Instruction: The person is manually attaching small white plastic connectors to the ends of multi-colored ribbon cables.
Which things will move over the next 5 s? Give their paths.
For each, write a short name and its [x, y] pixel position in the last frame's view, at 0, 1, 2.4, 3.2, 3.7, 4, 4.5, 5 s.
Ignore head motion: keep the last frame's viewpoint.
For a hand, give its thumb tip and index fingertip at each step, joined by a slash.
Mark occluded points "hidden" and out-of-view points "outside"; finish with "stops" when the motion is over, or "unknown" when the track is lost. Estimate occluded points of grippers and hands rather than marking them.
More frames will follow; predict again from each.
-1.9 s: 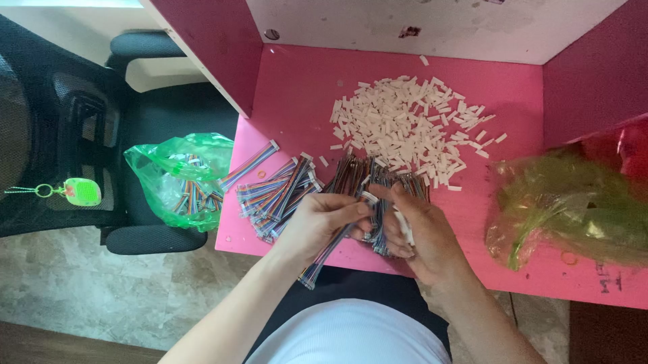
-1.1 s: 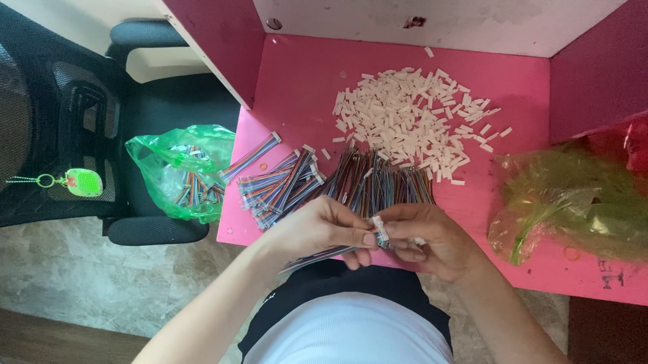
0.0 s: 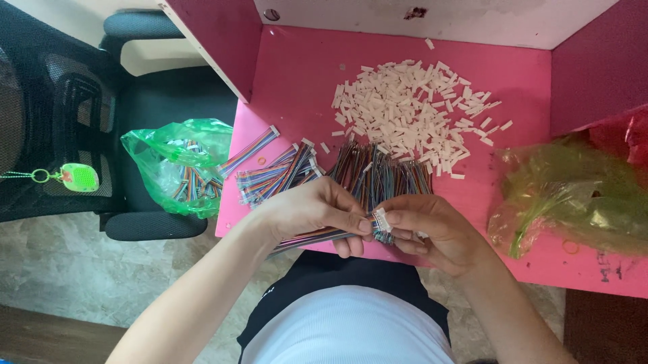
multi-colored ribbon cable: [322, 236] [320, 241] [323, 226] [294, 191] hidden hidden hidden hidden
multi-colored ribbon cable: hidden hidden hidden hidden [435, 204] [442, 197] [365, 183] [351, 240]
small white plastic connector: [382, 218] [378, 221] [371, 212] [315, 167] hidden hidden hidden hidden
handful of white plastic connectors: [421, 234] [418, 219] [402, 215] hidden hidden hidden hidden [415, 219]
left hand: [368, 227]/[367, 236] [367, 233]/[364, 242] [359, 221]/[349, 231] [301, 163]/[294, 156] [342, 180]/[335, 164] [383, 215]/[382, 209] [370, 181]/[381, 182] [381, 211]/[383, 220]
right hand: [394, 216]/[380, 214] [388, 220]/[379, 218] [376, 210]/[372, 211] [439, 194]/[437, 204] [435, 233]/[455, 229] [460, 220]/[449, 230] [374, 234]/[369, 246] [399, 178]/[404, 215]

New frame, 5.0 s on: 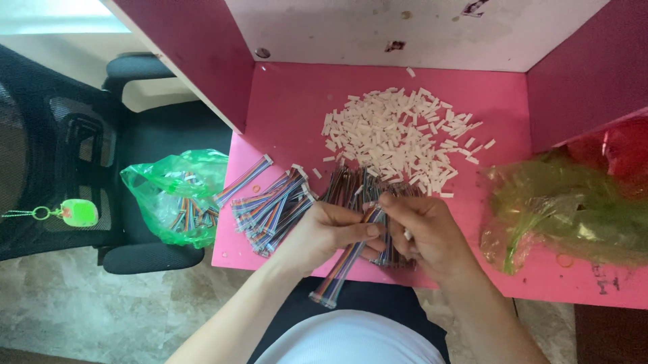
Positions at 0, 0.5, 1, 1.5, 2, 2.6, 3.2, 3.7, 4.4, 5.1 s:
multi-colored ribbon cable: [347, 258] [341, 260] [338, 257] [337, 263] [332, 261] [332, 256] [332, 259] [333, 256] [332, 261] [322, 258]
handful of white plastic connectors: [408, 235] [405, 238] [402, 233] [401, 238] [396, 240] [399, 240] [398, 246] [397, 244] [404, 247] [411, 251]
left hand: [375, 228]/[377, 237] [371, 232]/[375, 239] [369, 230]/[373, 234] [364, 233]/[369, 239] [363, 225]/[370, 233] [364, 225]/[372, 234] [361, 227]/[369, 233] [361, 222]/[368, 230] [361, 234]/[369, 240] [358, 240]/[363, 250]
right hand: [391, 196]/[397, 231] [386, 203]/[382, 222] [387, 202]/[385, 223] [383, 204]/[377, 226] [380, 200]/[381, 232] [384, 202]/[389, 238] [389, 204]/[391, 248] [387, 200]/[370, 228] [377, 227]/[368, 219] [385, 229]/[367, 225]

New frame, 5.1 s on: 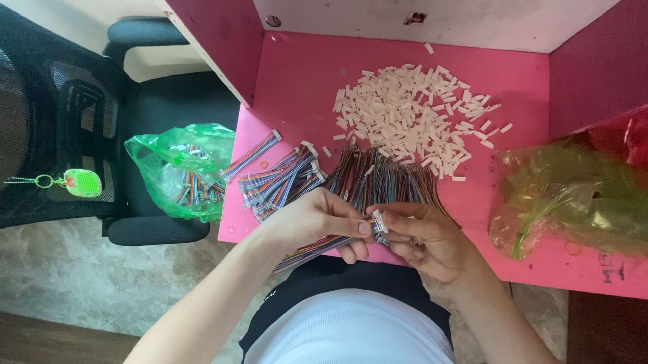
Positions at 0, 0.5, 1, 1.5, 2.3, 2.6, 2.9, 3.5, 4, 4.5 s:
multi-colored ribbon cable: [326, 245] [322, 245] [320, 241] [317, 241] [321, 239] [321, 241] [320, 235] [325, 232] [325, 224] [282, 186]
small white plastic connector: [379, 218] [381, 219] [379, 219] [379, 219] [375, 218] [376, 225] [375, 221] [376, 223] [374, 215] [301, 160]
handful of white plastic connectors: [417, 240] [418, 238] [418, 238] [415, 232] [410, 222] [412, 227] [409, 221] [410, 224] [408, 219] hidden
left hand: [364, 227]/[369, 237] [364, 229]/[367, 239] [366, 226]/[366, 237] [366, 230]/[364, 238] [369, 230]/[366, 240] [363, 229]/[359, 241] [363, 229]/[358, 238] [369, 230]/[365, 240] [367, 225]/[355, 236] [302, 169]/[307, 169]
right hand: [391, 217]/[372, 212] [394, 218]/[375, 210] [394, 218]/[376, 210] [392, 219]/[377, 212] [377, 222]/[374, 220] [382, 227]/[377, 224] [378, 224]/[374, 221] [385, 222]/[379, 218] [380, 216]/[377, 214] [406, 200]/[400, 205]

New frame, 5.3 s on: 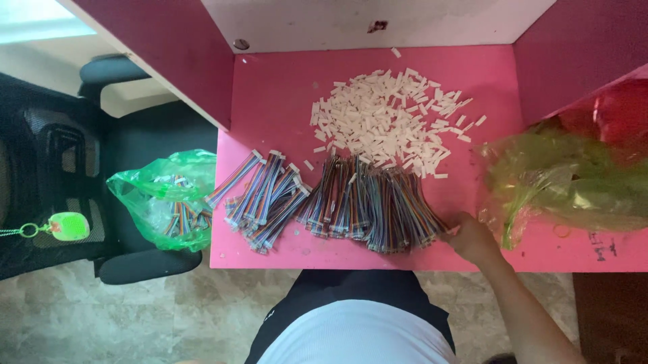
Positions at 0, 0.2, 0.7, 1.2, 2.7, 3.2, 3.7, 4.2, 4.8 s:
multi-colored ribbon cable: [429, 209] [430, 209] [436, 196] [348, 185] [327, 226] [340, 271] [341, 272] [329, 260] [329, 270]
handful of white plastic connectors: hidden hidden hidden [403, 249] [386, 266] [389, 258] [392, 250] [395, 242] [393, 252]
left hand: [326, 278]/[340, 281] [334, 251]/[346, 254] [369, 240]/[385, 238] [365, 218]/[365, 221] [314, 189]/[328, 190] [362, 242]/[367, 244] [365, 241]/[372, 243] [355, 225]/[364, 230] [355, 231]/[365, 237]
right hand: [439, 237]/[454, 228] [439, 237]/[451, 226] [458, 214]/[453, 226] [388, 222]/[366, 236] [351, 275]/[349, 288] [372, 208]/[363, 224] [375, 206]/[386, 236] [393, 205]/[360, 202] [370, 219]/[357, 224]

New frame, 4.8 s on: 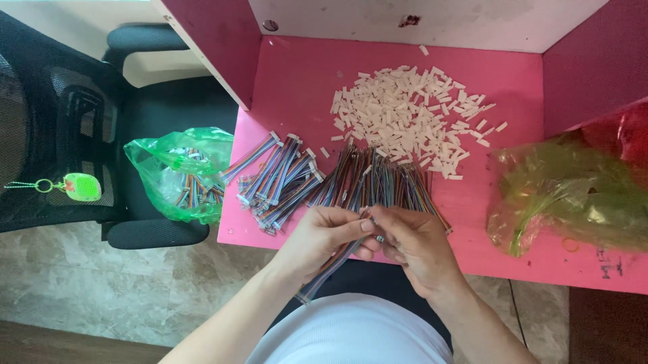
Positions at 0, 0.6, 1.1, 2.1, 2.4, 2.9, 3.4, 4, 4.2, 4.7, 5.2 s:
multi-colored ribbon cable: [336, 259] [330, 267] [333, 271] [332, 272] [326, 268] [315, 262] [316, 260] [314, 256] [316, 253] [321, 257] [323, 238]
small white plastic connector: hidden hidden [378, 231] [369, 237] [372, 245] [372, 247] [375, 246] [373, 240] [372, 241] [373, 236] [371, 228]
handful of white plastic connectors: [402, 247] [398, 257] [396, 258] [390, 239] [402, 266] [404, 261] [408, 260] [413, 254] [411, 240] [409, 239] [407, 234]
left hand: [366, 223]/[376, 230] [362, 230]/[372, 238] [365, 249]/[374, 254] [365, 253]/[370, 260] [365, 257]/[370, 265] [358, 254]/[359, 264] [360, 254]/[357, 265] [361, 250]/[358, 259] [360, 249]/[355, 257] [361, 242]/[359, 255] [366, 240]/[358, 248]
right hand: [382, 213]/[368, 217] [378, 219]/[361, 219] [380, 236]/[365, 210] [380, 239]/[361, 217] [382, 244]/[364, 233] [385, 247]/[374, 242] [388, 245]/[377, 239] [387, 241]/[380, 236] [379, 245]/[374, 240] [381, 239]/[377, 233] [377, 234]/[373, 227]

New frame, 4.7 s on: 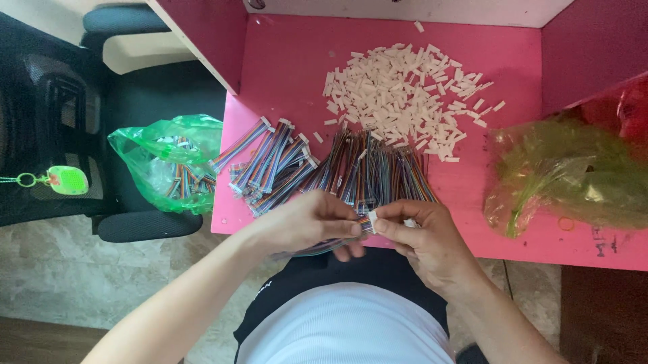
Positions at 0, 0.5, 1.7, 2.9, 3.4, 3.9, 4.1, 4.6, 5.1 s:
multi-colored ribbon cable: [320, 244] [322, 224] [294, 179] hidden hidden hidden hidden hidden hidden
multi-colored ribbon cable: hidden hidden hidden [392, 151] [354, 225] [352, 243] [351, 242] [349, 243] [338, 236]
small white plastic connector: [373, 220] [371, 212] [318, 151] hidden hidden hidden hidden hidden hidden
left hand: [361, 227]/[359, 240] [365, 225]/[358, 234] [318, 163]/[317, 164] [397, 198]/[409, 195] [375, 181]/[382, 186] [384, 210]/[386, 213] [381, 208]/[384, 213] [378, 209]/[382, 211] [369, 203]/[376, 209]
right hand: [381, 224]/[377, 218] [377, 219]/[373, 212] [433, 187]/[432, 189] [396, 211]/[391, 217] [401, 195]/[384, 203] [395, 178]/[377, 195] [395, 177]/[376, 197] [395, 181]/[386, 203] [407, 179]/[391, 189]

